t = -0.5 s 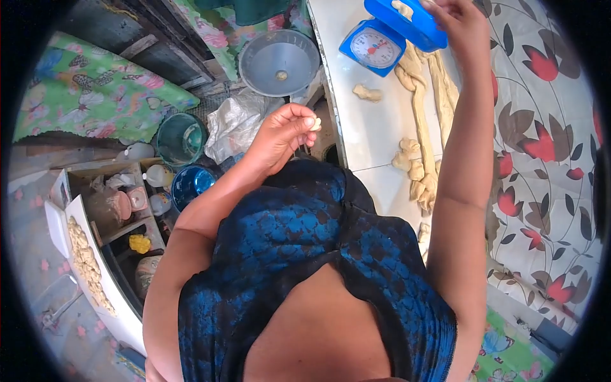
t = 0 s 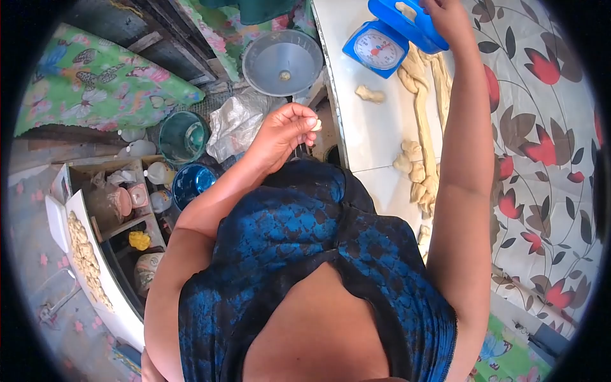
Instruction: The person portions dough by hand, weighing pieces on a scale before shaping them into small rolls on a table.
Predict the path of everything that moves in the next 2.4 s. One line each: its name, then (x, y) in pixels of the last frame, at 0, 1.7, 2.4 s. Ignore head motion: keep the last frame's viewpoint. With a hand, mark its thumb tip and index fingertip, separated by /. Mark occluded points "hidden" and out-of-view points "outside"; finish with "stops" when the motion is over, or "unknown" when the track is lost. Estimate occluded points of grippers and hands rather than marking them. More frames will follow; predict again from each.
small dough scrap: (316, 125) (313, 121) (328, 116)
pale dough portion: (406, 10) (417, 4) (367, 125)
left hand: (311, 119)/(312, 117) (307, 116)/(311, 114) (325, 109)/(329, 112)
right hand: (429, 2)/(426, 3) outside (367, 135)/(371, 115)

